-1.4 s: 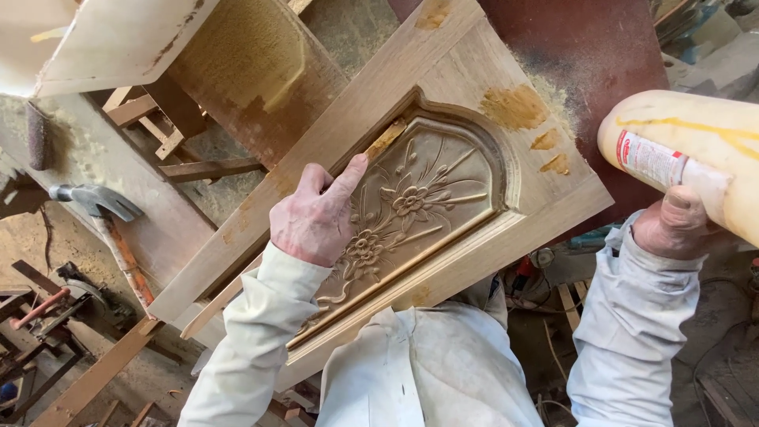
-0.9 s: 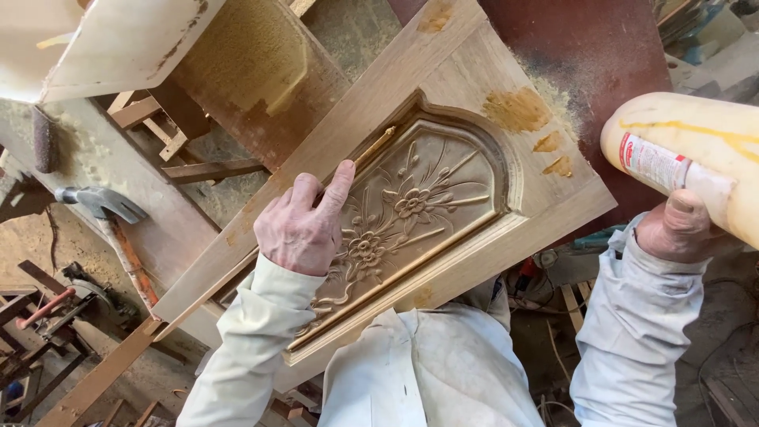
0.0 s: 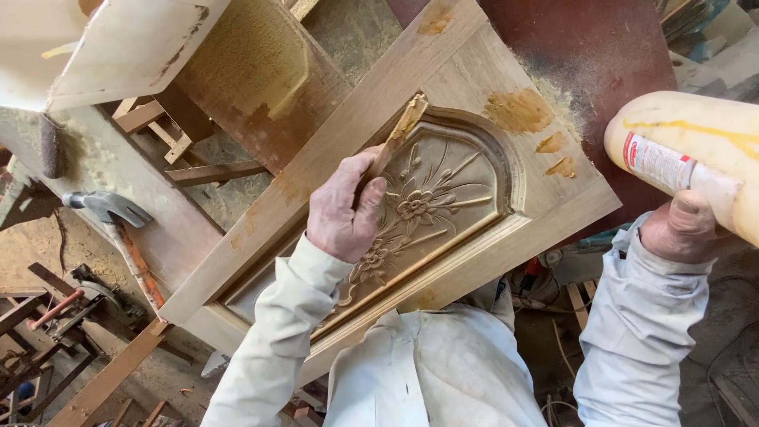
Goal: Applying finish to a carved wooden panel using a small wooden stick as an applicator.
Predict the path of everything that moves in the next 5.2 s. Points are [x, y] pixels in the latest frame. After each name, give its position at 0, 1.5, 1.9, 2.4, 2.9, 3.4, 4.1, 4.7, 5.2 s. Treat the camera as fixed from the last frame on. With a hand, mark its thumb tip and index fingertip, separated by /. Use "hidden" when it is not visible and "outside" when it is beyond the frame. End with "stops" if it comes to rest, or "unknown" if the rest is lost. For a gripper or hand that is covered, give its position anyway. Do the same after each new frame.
thin wooden applicator stick: [382, 157] [246, 307] [319, 409] [379, 380] [300, 394] outside outside outside [210, 418]
plastic bottle of yellow finish with red cap: [697, 154] [714, 241] [672, 323] [659, 270] [635, 290] [509, 394] [460, 390] [427, 376] [419, 356]
left hand: [378, 180]/[378, 153] [243, 330]/[257, 313] [364, 371]/[372, 354] [416, 348]/[425, 328] [307, 402]/[301, 390] [230, 394]/[217, 386] [210, 394]/[212, 382] [220, 389]/[216, 377] [232, 383]/[232, 363]
right hand: [690, 193]/[715, 132] [741, 269]/outside [652, 316]/[730, 322] [660, 268]/[692, 268] [624, 284]/[663, 285] [491, 388]/[532, 396] [462, 383]/[474, 421] [436, 385]/[441, 397] [425, 374]/[439, 374]

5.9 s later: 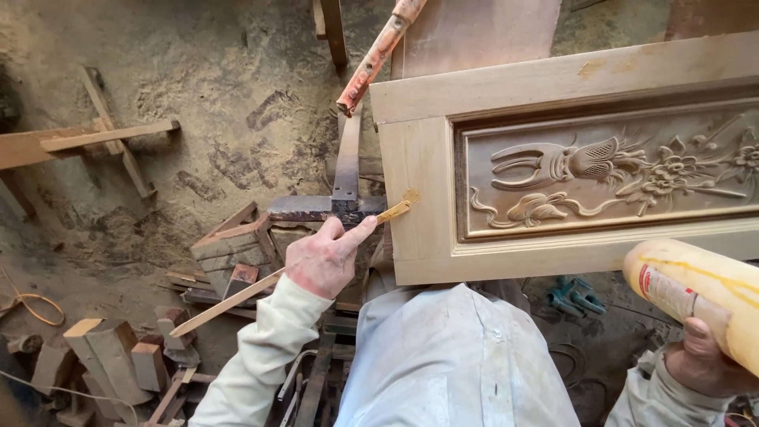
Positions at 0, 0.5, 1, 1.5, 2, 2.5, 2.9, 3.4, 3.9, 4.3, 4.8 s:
thin wooden applicator stick: [289, 269] [308, 233] [318, 181] [322, 212] [405, 259] [440, 276] [495, 246] [522, 200] [556, 195] [542, 227] [504, 246]
plastic bottle of yellow finish with red cap: [702, 297] [698, 319] [692, 337] [684, 250] [654, 264] [649, 288] [655, 261] [672, 213] [703, 193] [659, 233] [687, 262]
left hand: [354, 237]/[379, 218] [363, 197]/[374, 169] [384, 138]/[410, 113] [424, 185]/[447, 161] [545, 280]/[572, 253] [525, 290]/[559, 269] [518, 252]/[569, 235] [514, 190]/[548, 190] [523, 200]/[563, 180] [561, 239]/[582, 228] [480, 257]/[499, 225]
right hand: [689, 309]/outside [636, 330]/outside [635, 340]/outside outside/[746, 223] [603, 268]/[699, 227] [596, 311]/[677, 258] [601, 277]/[678, 234] [663, 217]/[669, 190] [687, 202]/[706, 168] [623, 245]/[673, 205] [621, 264]/[756, 232]

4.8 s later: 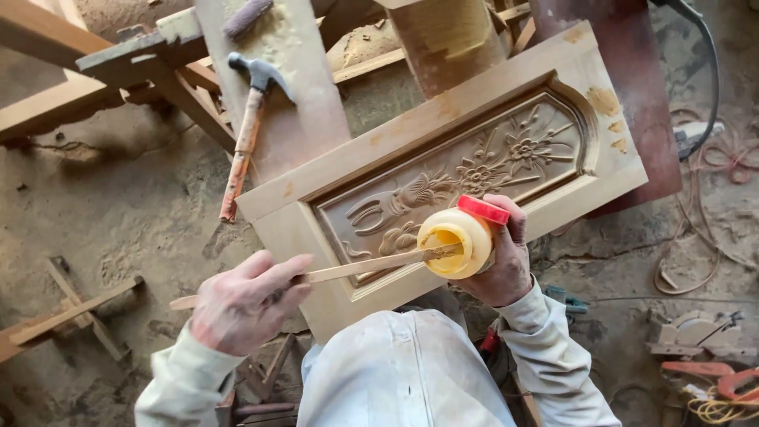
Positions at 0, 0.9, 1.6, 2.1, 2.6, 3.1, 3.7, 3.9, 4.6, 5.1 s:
thin wooden applicator stick: [323, 274] [317, 229] [246, 234] [258, 226] [259, 225] [237, 244] [232, 243] [222, 248] [261, 215] [265, 215]
plastic bottle of yellow finish with red cap: [460, 240] [482, 214] [512, 193] [516, 198] [517, 194] [514, 192] [516, 193] [518, 197] [518, 193] [515, 189]
left hand: [308, 288]/[310, 261] [301, 244]/[306, 231] [259, 232]/[276, 209] [272, 221]/[291, 202] [268, 223]/[287, 202] [249, 239]/[263, 218] [243, 241]/[258, 219] [236, 244]/[253, 221] [272, 212]/[290, 193] [270, 216]/[288, 196]
right hand: [431, 258]/[475, 204] [447, 228]/[491, 186] [480, 222]/[517, 163] [485, 232]/[518, 169] [489, 225]/[520, 167] [483, 221]/[518, 162] [488, 220]/[527, 162] [485, 225]/[527, 167] [485, 224]/[519, 164] [488, 219]/[521, 160]

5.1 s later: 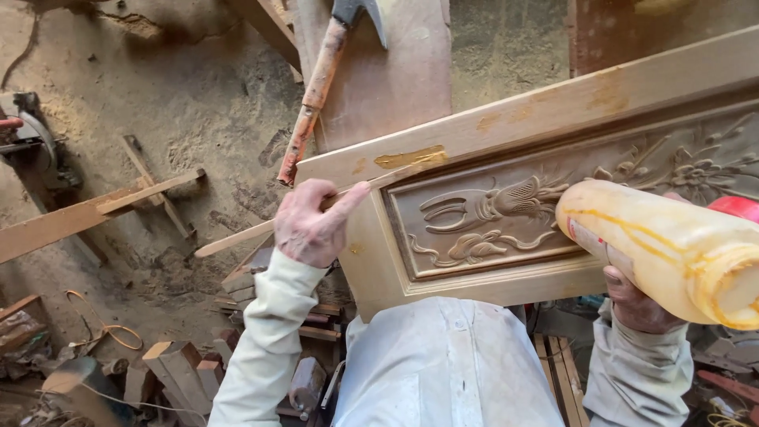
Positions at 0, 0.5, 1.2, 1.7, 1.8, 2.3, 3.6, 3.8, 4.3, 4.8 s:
thin wooden applicator stick: [327, 199] [308, 201] [247, 258] [247, 254] [240, 261] [288, 230] [285, 220] [288, 215] [303, 204] [303, 203]
plastic bottle of yellow finish with red cap: [666, 249] [655, 245] [636, 236] [638, 235] [638, 239] [640, 236] [646, 241] stops
left hand: [333, 197]/[358, 183] [314, 201]/[324, 184] [262, 244]/[264, 226] [264, 242]/[263, 225] [258, 244]/[258, 227] [311, 223]/[314, 205] [304, 214]/[309, 199] [308, 206]/[322, 193] [320, 199]/[334, 186] [319, 196]/[340, 180]
right hand: [605, 268]/[700, 215] [609, 265]/[689, 211] [615, 263]/[680, 209] [615, 257]/[654, 244] [617, 262]/[678, 224] [617, 264]/[689, 212] [617, 266]/[695, 216] [614, 263]/[692, 211] [617, 266]/[716, 216] [620, 268]/[724, 218]

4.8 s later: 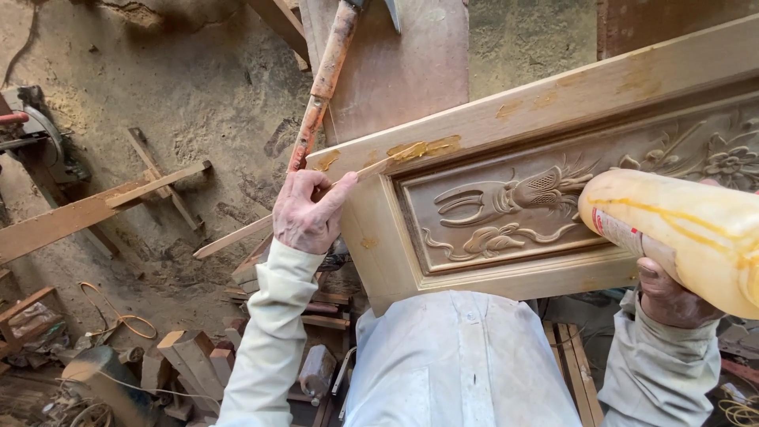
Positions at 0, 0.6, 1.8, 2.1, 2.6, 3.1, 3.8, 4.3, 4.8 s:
thin wooden applicator stick: [313, 199] [288, 206] [283, 196] [296, 210] [282, 217] [288, 209] [317, 196] [326, 192] [358, 240]
plastic bottle of yellow finish with red cap: [681, 235] [684, 241] [681, 238] [678, 238] [677, 238] [685, 242] [685, 240] [692, 244] [693, 248]
left hand: [329, 191]/[351, 175] [312, 196]/[339, 175] [302, 192]/[324, 176] [317, 206]/[345, 182] [311, 208]/[341, 180] [324, 199]/[346, 177] [346, 186]/[375, 169] [358, 183]/[382, 168] [376, 234]/[396, 216]
right hand: [647, 263]/outside [638, 267]/[714, 200] [635, 263]/[726, 204] [637, 266]/[725, 201] [635, 260]/[715, 198] [639, 264]/[712, 205] [637, 264]/[715, 198] [635, 265]/[727, 203] [631, 271]/[734, 210]

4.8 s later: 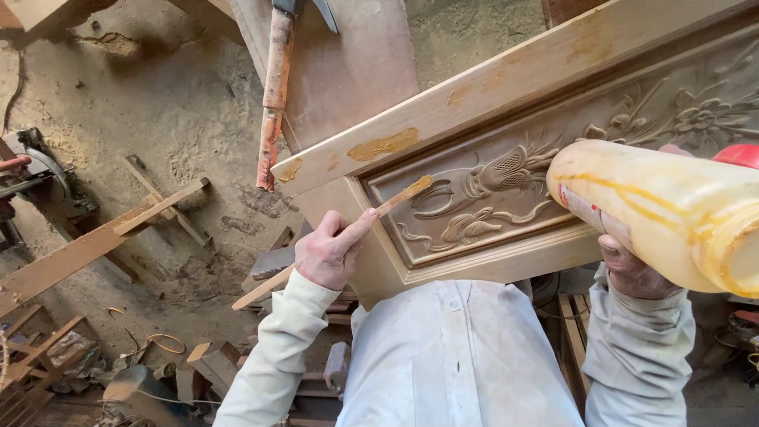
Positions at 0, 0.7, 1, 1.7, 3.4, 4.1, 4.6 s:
thin wooden applicator stick: [334, 242] [337, 257] [335, 256] [323, 260] [356, 199] [387, 218] [360, 193]
plastic bottle of yellow finish with red cap: [659, 212] [662, 213] [659, 210] [692, 252] [704, 317] [700, 312] [690, 303]
left hand: [353, 233]/[369, 213] [352, 245]/[368, 225] [360, 243]/[371, 225] [355, 239]/[368, 224] [383, 184]/[393, 154] [411, 206]/[428, 180] [383, 179]/[393, 145]
right hand: [602, 243]/[696, 168] [605, 240]/[691, 167] [575, 229]/[707, 167] [621, 272]/[733, 219] [656, 312]/outside [676, 347]/outside [699, 323]/[749, 277]

